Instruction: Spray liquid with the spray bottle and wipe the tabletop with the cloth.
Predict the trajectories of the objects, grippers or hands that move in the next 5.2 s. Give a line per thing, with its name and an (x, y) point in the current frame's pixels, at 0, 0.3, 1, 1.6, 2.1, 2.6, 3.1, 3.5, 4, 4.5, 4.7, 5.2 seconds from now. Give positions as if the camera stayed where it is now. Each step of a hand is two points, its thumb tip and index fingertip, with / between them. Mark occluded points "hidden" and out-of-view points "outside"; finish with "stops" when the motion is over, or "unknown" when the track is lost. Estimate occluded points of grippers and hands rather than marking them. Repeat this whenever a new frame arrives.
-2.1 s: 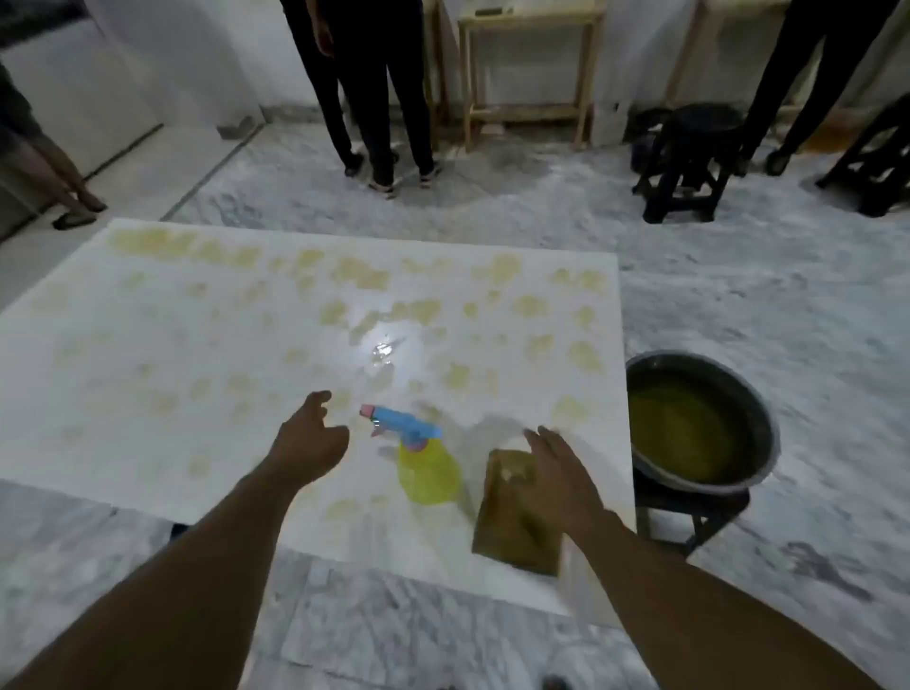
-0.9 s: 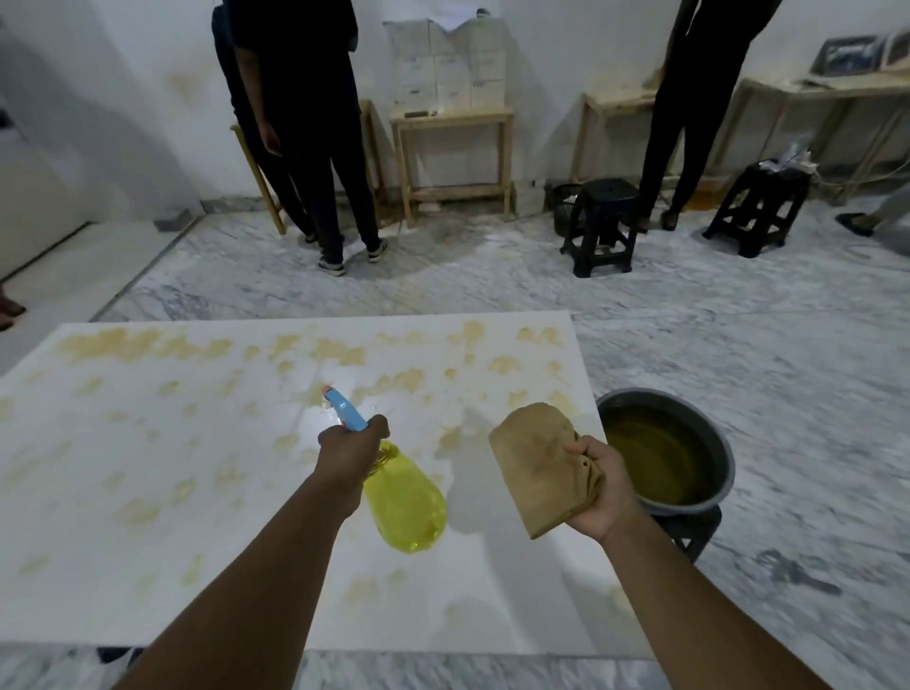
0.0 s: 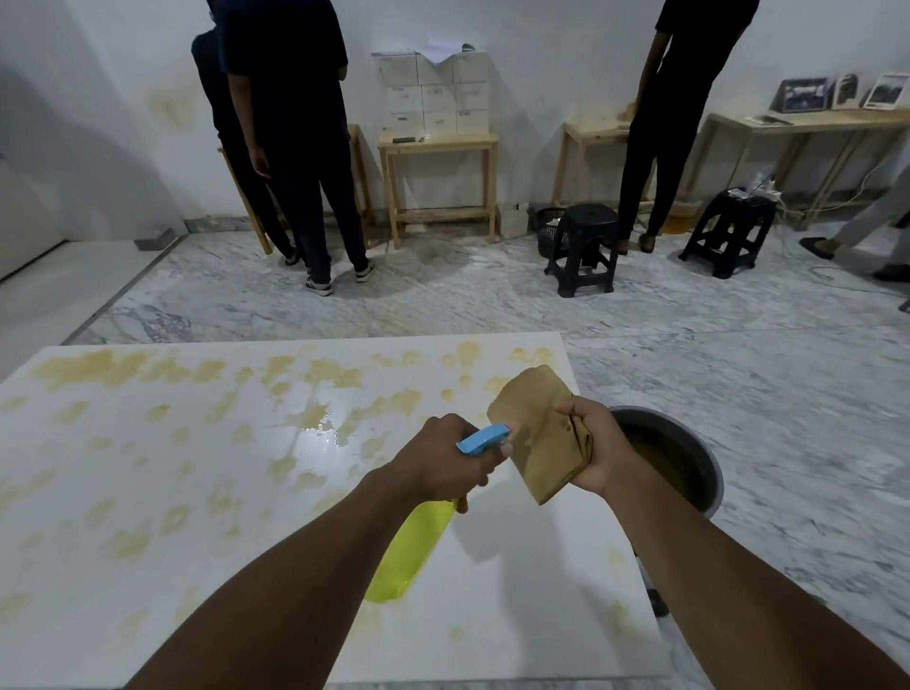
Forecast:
yellow spray bottle with blue nozzle: (425, 524) (388, 521) (405, 459) (322, 660) (367, 524) (379, 486) (260, 643) (254, 533) (282, 493) (153, 652) (113, 666) (191, 499)
folded tan cloth: (540, 431) (567, 525) (485, 380) (444, 590) (495, 405) (488, 428) (386, 606) (414, 438) (425, 391) (350, 582) (332, 604) (365, 351)
left hand: (507, 446)/(477, 472) (452, 429)/(423, 453) (434, 393)/(431, 395) (382, 533)/(379, 538) (416, 430)/(409, 435) (421, 412)/(416, 416) (329, 515)/(318, 525) (309, 435)/(299, 443) (324, 416)/(321, 424) (232, 530)/(223, 536) (198, 538)/(189, 545) (246, 415)/(248, 421)
right hand: (551, 407)/(532, 410) (549, 504)/(549, 504) (483, 397)/(471, 389) (451, 595)/(431, 587) (501, 412)/(495, 413) (488, 447)/(476, 432) (409, 592)/(400, 605) (417, 434)/(422, 431) (420, 415)/(414, 405) (347, 603)/(339, 585) (350, 579)/(350, 591) (381, 360)/(376, 364)

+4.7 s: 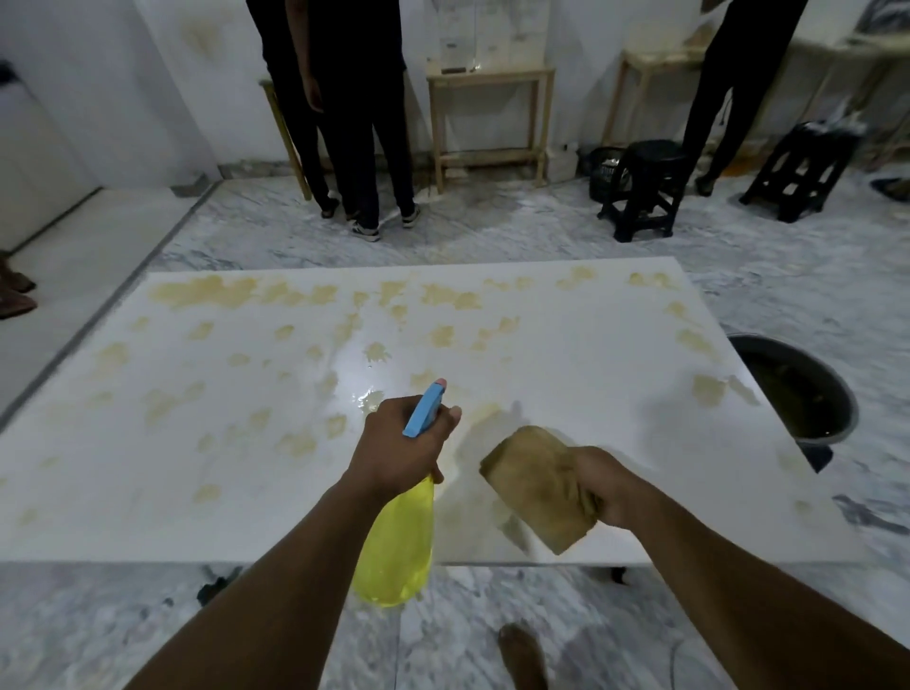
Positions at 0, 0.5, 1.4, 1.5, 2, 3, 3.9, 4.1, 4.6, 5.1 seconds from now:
yellow spray bottle with blue nozzle: (402, 516) (394, 389) (313, 558) (302, 550) (316, 397) (221, 518) (245, 394) (231, 411) (107, 554) (140, 436)
folded tan cloth: (540, 487) (516, 263) (455, 481) (486, 444) (468, 302) (381, 461) (402, 308) (391, 341) (321, 477) (345, 354)
left hand: (457, 407)/(446, 414) (433, 311)/(426, 321) (374, 446)/(363, 460) (363, 436)/(354, 447) (359, 318)/(357, 328) (287, 412)/(284, 424) (287, 326)/(286, 339) (276, 341)/(276, 351) (183, 442)/(179, 455) (198, 348)/(203, 356)
right hand: (553, 465)/(546, 479) (526, 271)/(519, 276) (476, 490)/(463, 484) (502, 447)/(494, 446) (476, 303)/(478, 308) (404, 480)/(394, 480) (399, 326)/(393, 320) (395, 363)/(379, 351) (344, 488)/(325, 492) (353, 344)/(352, 346)

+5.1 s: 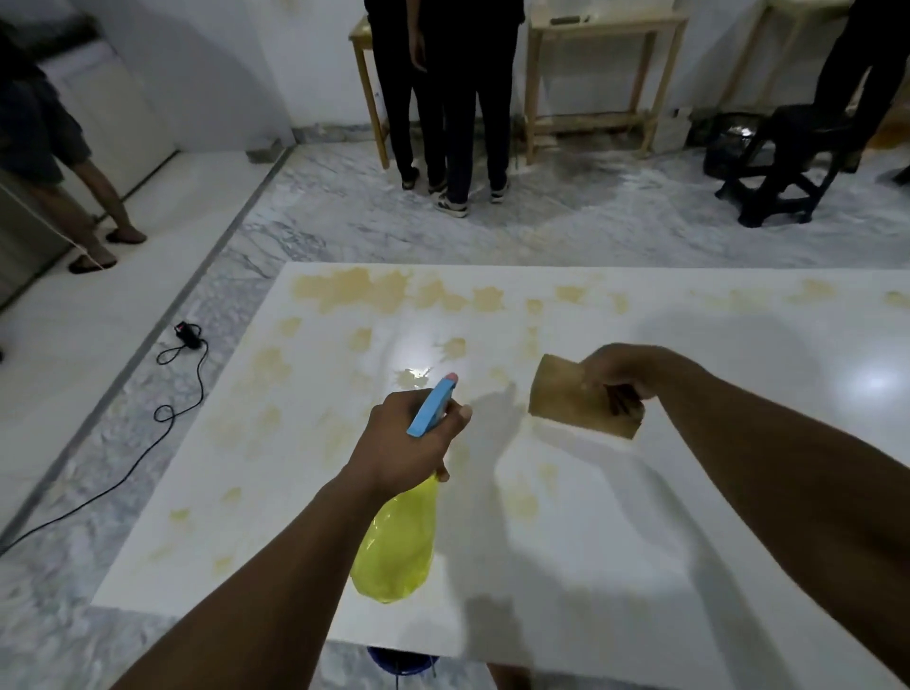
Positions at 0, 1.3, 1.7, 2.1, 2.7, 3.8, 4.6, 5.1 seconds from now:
yellow spray bottle with blue nozzle: (404, 518) (294, 667) (327, 476) (309, 465) outside (203, 523) outside (102, 477)
folded tan cloth: (580, 397) (516, 579) (492, 349) (465, 338) (396, 570) (421, 360) (264, 611) (368, 304)
left hand: (463, 404)/(452, 407) (380, 524)/(376, 522) (385, 378)/(379, 389) (361, 381)/(356, 391) (246, 596)/(247, 597) (277, 431)/(275, 440) (61, 575)/(67, 585) (182, 388)/(186, 394)
right hand: (591, 385)/(590, 388) (530, 550)/(526, 549) (493, 349)/(498, 355) (462, 363)/(446, 349) (422, 587)/(395, 593) (419, 385)/(409, 372) (259, 617)/(270, 615) (381, 317)/(381, 320)

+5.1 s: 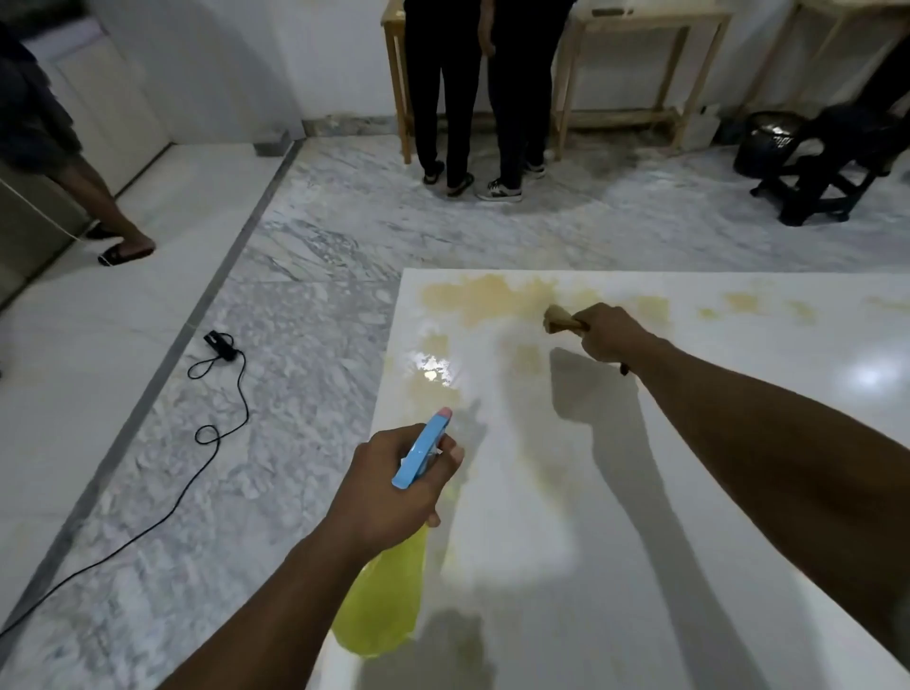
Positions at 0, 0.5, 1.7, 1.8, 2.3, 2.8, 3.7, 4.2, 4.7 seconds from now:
yellow spray bottle with blue nozzle: (390, 572) (362, 609) (331, 507) (329, 510) (265, 624) (232, 596) (198, 608) (128, 655) (230, 455)
folded tan cloth: (566, 322) (574, 484) (515, 327) (526, 358) (500, 535) (481, 525) (472, 521) (442, 563) (463, 358)
left hand: (458, 444)/(455, 451) (441, 487)/(436, 492) (397, 408)/(395, 417) (396, 410)/(394, 419) (356, 496)/(351, 505) (327, 474)/(327, 478) (300, 500)/(293, 506) (250, 525)/(243, 533) (317, 371)/(311, 381)
right hand: (589, 337)/(581, 340) (573, 572)/(552, 510) (519, 343)/(516, 333) (508, 375)/(504, 361) (481, 559)/(473, 536) (496, 504)/(478, 501) (464, 567)/(445, 533) (455, 556)/(454, 551) (472, 363)/(465, 349)

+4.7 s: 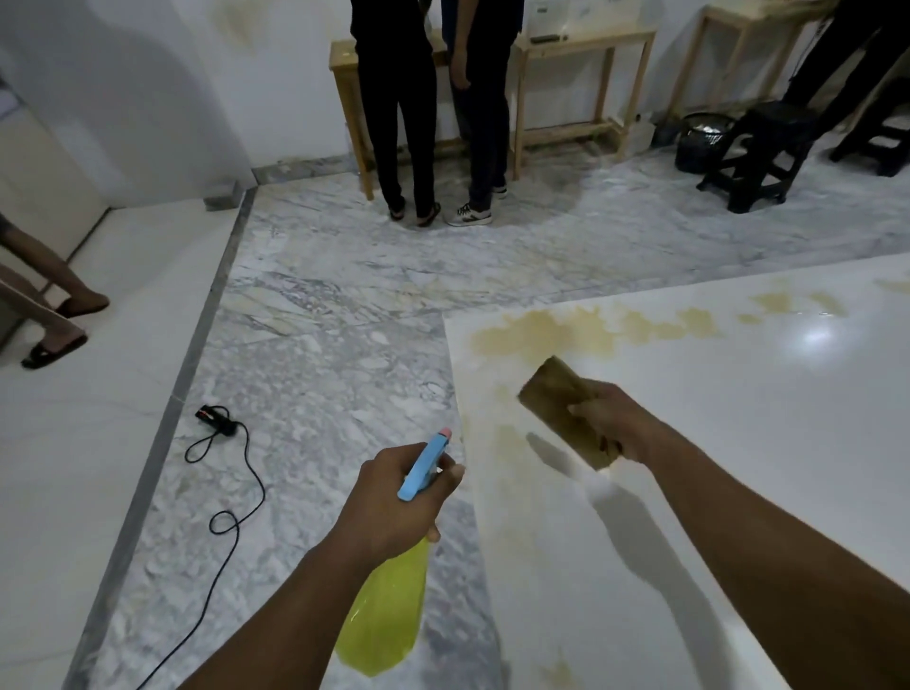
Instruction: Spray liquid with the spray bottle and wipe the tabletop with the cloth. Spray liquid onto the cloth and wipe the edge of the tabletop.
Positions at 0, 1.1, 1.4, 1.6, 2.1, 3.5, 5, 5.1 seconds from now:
yellow spray bottle with blue nozzle: (394, 583) outside outside outside (405, 600) (349, 407) (342, 459) (345, 474)
folded tan cloth: (566, 410) (612, 665) (677, 640) (621, 581) (609, 485) (497, 369) (457, 362) (460, 372)
left hand: (458, 464)/(450, 475) outside outside (507, 621)/(481, 625) (530, 525)/(509, 522) (437, 378)/(411, 374) (412, 424)/(396, 429) (418, 436)/(401, 440)
right hand: (581, 415)/(563, 399) (632, 671)/(600, 654) (707, 644)/(674, 622) (651, 587)/(617, 568) (654, 459)/(605, 457) (513, 354)/(500, 353) (446, 363)/(458, 336) (447, 374)/(461, 345)

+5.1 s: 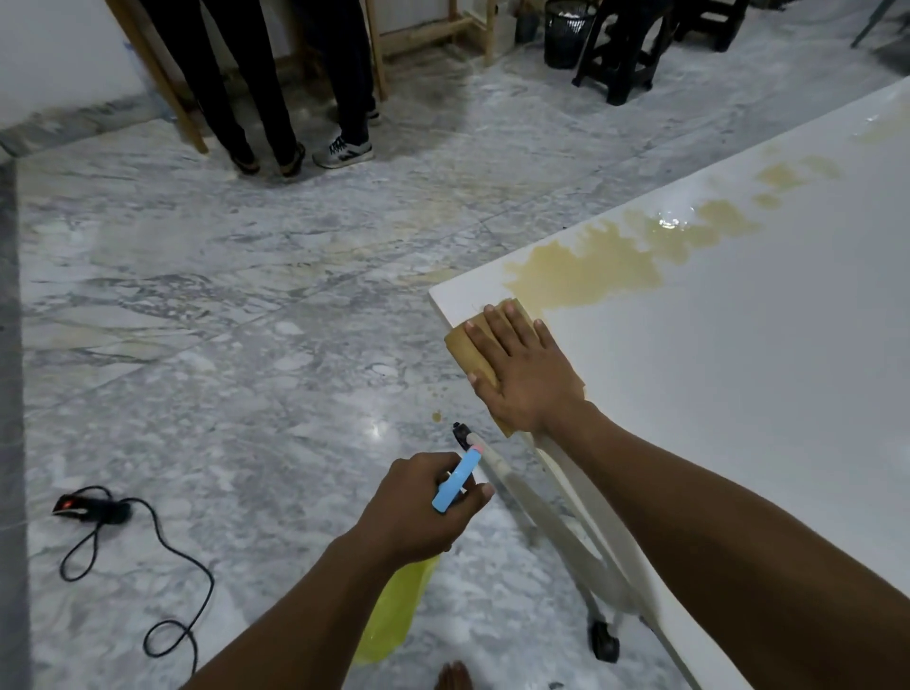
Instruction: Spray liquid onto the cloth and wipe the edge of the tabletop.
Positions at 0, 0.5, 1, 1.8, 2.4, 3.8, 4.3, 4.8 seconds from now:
yellow spray bottle with blue nozzle: (402, 590) outside outside outside (336, 647) outside outside outside
folded tan cloth: (491, 360) (602, 501) outside outside (487, 291) outside outside outside
left hand: (491, 483)/(461, 495) (603, 674)/(566, 689) outside outside (439, 502)/(405, 519) outside outside outside
right hand: (476, 370)/(476, 322) (580, 528)/(576, 459) outside outside (491, 289)/(487, 271) outside outside outside

